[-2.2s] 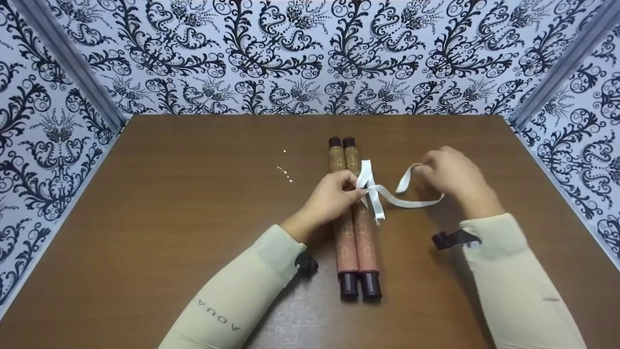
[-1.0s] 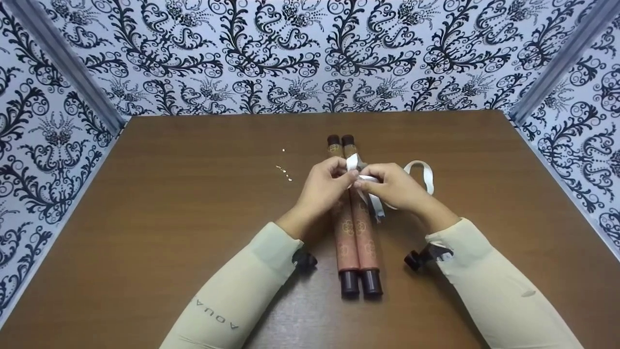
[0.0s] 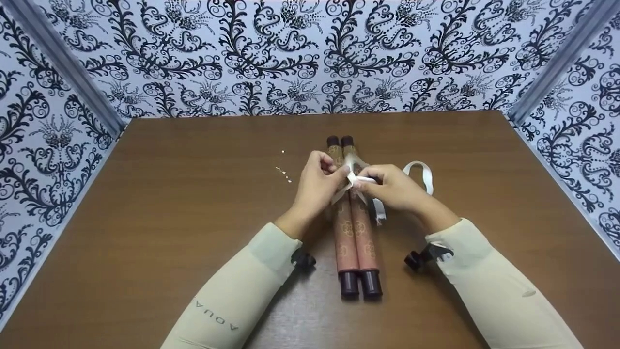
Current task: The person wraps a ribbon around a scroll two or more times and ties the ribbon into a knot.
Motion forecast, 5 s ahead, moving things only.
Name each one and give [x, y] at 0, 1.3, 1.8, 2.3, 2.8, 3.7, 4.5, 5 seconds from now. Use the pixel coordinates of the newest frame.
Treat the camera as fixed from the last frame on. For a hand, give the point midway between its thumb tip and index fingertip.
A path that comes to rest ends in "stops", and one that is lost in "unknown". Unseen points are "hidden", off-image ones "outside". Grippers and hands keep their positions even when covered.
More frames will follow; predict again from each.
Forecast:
white ribbon: [360, 179] [361, 182] [362, 182] [364, 181] [366, 179] [356, 181] [348, 184] [348, 191]
left hand: [343, 169] [354, 190] [356, 186] [360, 187] [363, 192] [344, 174] [315, 182] [304, 186]
right hand: [358, 190] [358, 188] [360, 188] [361, 186] [361, 186] [362, 181] [368, 186] [377, 195]

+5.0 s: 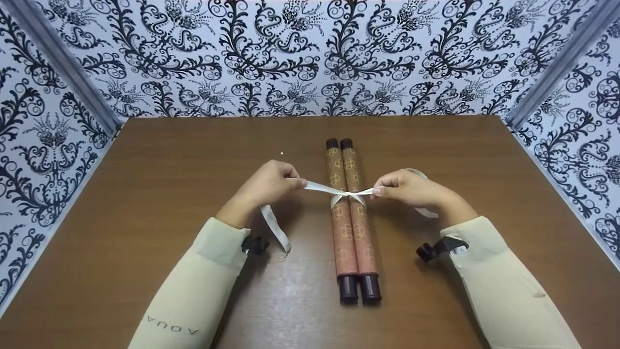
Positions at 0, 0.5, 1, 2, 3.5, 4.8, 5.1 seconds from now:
left hand: [303, 188] [299, 186] [294, 186] [280, 189] [339, 189] [336, 167] [336, 167]
right hand: [377, 198] [375, 198] [374, 196] [376, 201] [373, 203] [381, 201] [391, 189]

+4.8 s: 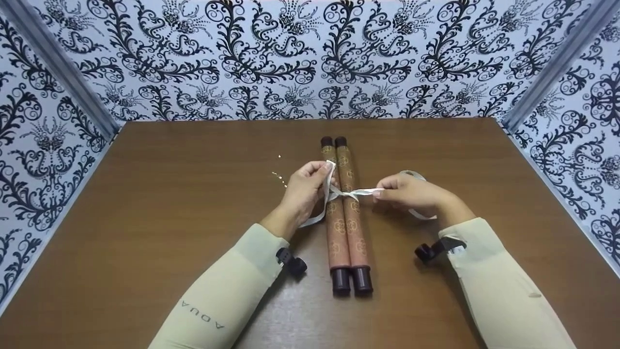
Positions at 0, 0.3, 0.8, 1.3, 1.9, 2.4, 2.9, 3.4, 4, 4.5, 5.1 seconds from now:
white ribbon: [344, 194] [345, 194] [357, 190] [356, 190] [356, 190] [356, 190] [350, 192] [344, 182] [334, 187] stops
right hand: [378, 203] [388, 191] [404, 177] [415, 181] [410, 167] [375, 135] [331, 143] [323, 154] [339, 179] [336, 187] [338, 186]

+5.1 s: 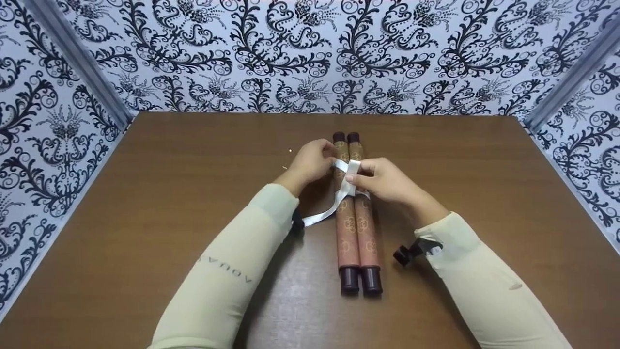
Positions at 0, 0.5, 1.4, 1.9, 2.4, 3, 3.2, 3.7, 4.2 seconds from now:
white ribbon: [347, 184] [347, 185] [351, 188] [353, 193] [355, 193] [358, 200] [358, 204] [356, 204] [361, 200]
left hand: [337, 157] [320, 162] [369, 230] [411, 265] [415, 267] [358, 177] [359, 179] [354, 178] [349, 175]
right hand: [350, 183] [352, 182] [357, 178] [361, 177] [363, 176] [358, 179] [355, 181] [362, 209] [375, 209]

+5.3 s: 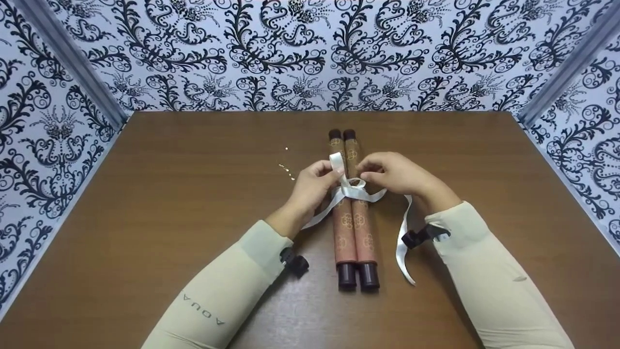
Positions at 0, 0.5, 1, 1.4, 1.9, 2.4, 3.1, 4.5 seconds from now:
left hand: [346, 173] [346, 173] [346, 173] [347, 175] [348, 176] [350, 178] [345, 178] [352, 190]
right hand: [362, 178] [357, 187] [357, 201] [358, 195] [356, 184] [353, 182] [352, 177] [354, 190]

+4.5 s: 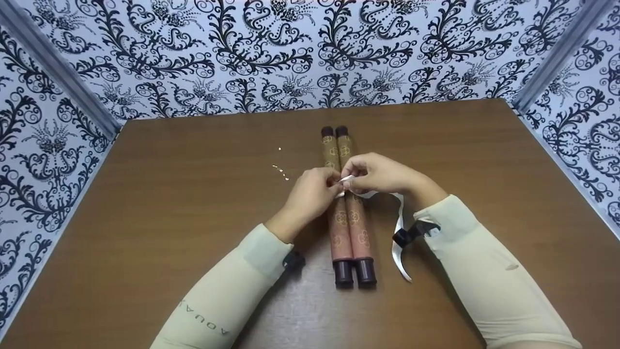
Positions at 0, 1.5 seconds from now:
right hand: [348, 187] [351, 173]

